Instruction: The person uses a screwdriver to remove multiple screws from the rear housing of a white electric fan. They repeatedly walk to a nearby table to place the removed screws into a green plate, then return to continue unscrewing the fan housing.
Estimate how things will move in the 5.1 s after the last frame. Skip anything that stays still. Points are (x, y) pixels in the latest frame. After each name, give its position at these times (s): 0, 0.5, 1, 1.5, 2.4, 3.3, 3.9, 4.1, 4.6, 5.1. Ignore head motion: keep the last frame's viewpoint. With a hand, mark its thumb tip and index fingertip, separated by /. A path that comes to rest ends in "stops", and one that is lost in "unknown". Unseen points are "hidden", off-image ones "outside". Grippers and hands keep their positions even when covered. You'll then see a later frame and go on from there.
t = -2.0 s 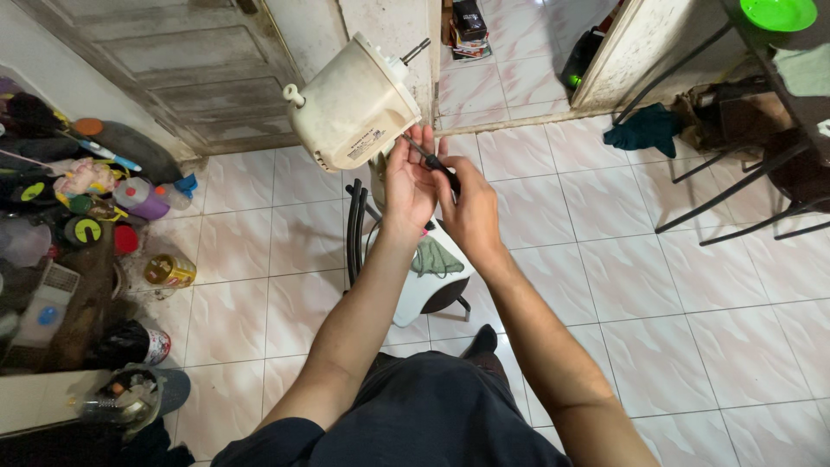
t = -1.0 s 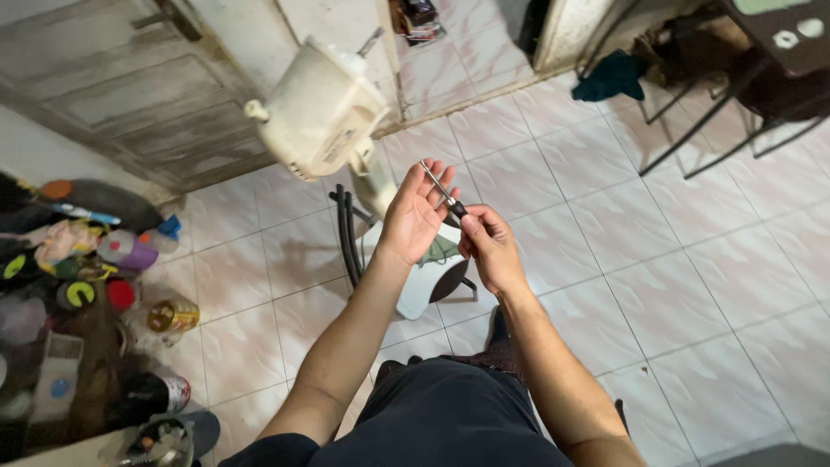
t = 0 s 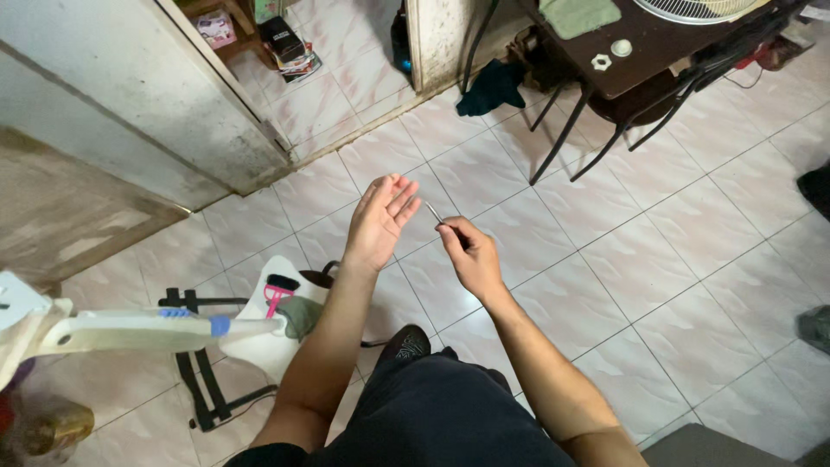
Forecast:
black-handled screwdriver: (442, 224) (525, 105) outside outside outside (318, 99) (133, 226) (104, 251) (114, 269) (96, 281)
white electric stand fan: (91, 332) (91, 332) (91, 332) (91, 332) (91, 332) (91, 332) (87, 308) (82, 309) (105, 295) (88, 314)
small metal screw: (377, 144) (444, 43) hidden hidden hidden hidden hidden hidden hidden hidden
left hand: (386, 183)/(396, 182) (438, 49)/(447, 51) outside outside outside (242, 281)/(240, 276) (136, 307)/(90, 350) (110, 298)/(68, 339) (135, 311)/(110, 308) (114, 292)/(77, 336)
right hand: (443, 228)/(440, 228) (536, 97)/(518, 99) outside outside outside (317, 93)/(321, 105) (135, 222)/(157, 233) (106, 244)/(112, 266) (124, 267)/(118, 291) (91, 275)/(95, 287)

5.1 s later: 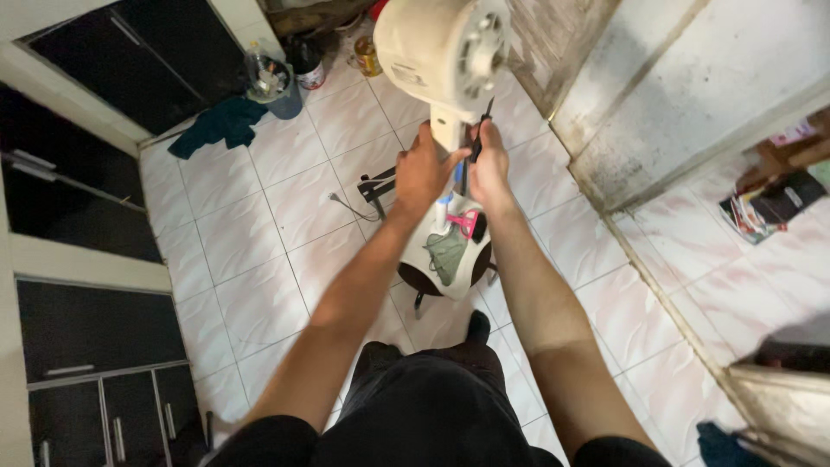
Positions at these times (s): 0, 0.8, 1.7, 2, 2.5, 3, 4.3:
black-handled screwdriver: (482, 126) (488, 143) (492, 152) (482, 144) (486, 139) (506, 176) (457, 169)
white electric stand fan: (449, 143) (447, 143) (467, 157) (462, 167) (456, 159) (450, 162) (437, 158)
left hand: (469, 155)/(431, 130) (459, 154)/(438, 114) (468, 169)/(437, 138) (470, 172)/(430, 158) (449, 172)/(434, 147) (443, 164)/(412, 124) (444, 172)/(435, 135)
right hand: (489, 122)/(477, 126) (495, 139)/(480, 146) (499, 155)/(484, 145) (487, 139)/(472, 140) (491, 148)/(474, 142) (504, 184)/(490, 183) (457, 183)/(465, 168)

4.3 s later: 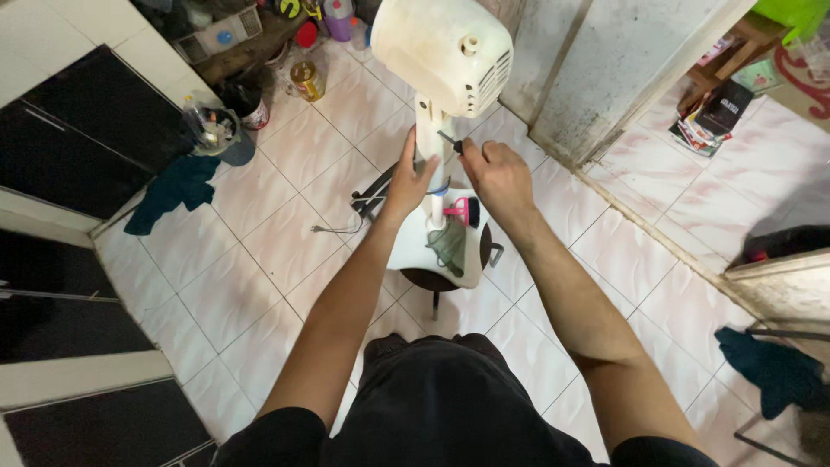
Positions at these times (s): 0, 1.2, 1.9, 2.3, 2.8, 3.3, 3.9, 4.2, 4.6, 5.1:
right hand: (462, 160)/(466, 143) (454, 163)/(474, 163) (454, 157)/(468, 157) (471, 135)/(474, 147) (474, 130)/(466, 162) (469, 139)/(472, 150) (473, 135)/(473, 153) (476, 138)/(476, 146) (463, 162)/(470, 149) (476, 140)/(474, 141)

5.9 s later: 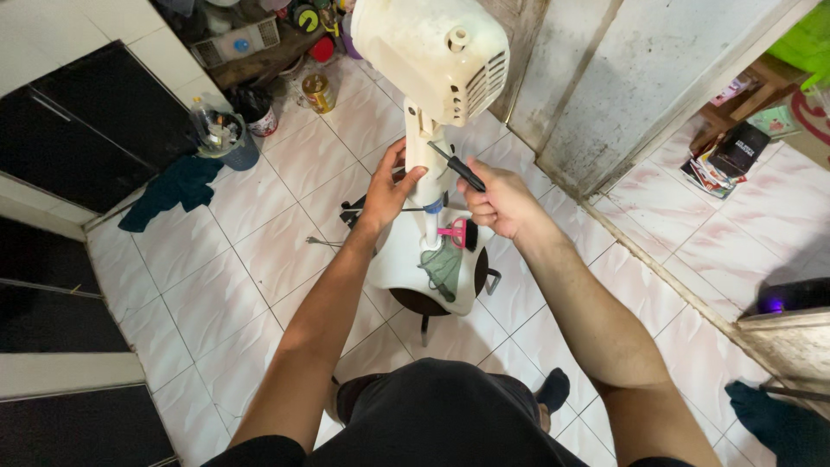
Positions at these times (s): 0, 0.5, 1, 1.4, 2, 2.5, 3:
right hand: (471, 157)/(463, 187) (476, 156)/(467, 178) (455, 181)/(463, 170) (481, 156)/(476, 152) (477, 154)/(457, 178) (473, 161)/(466, 163) (472, 191)/(460, 171)

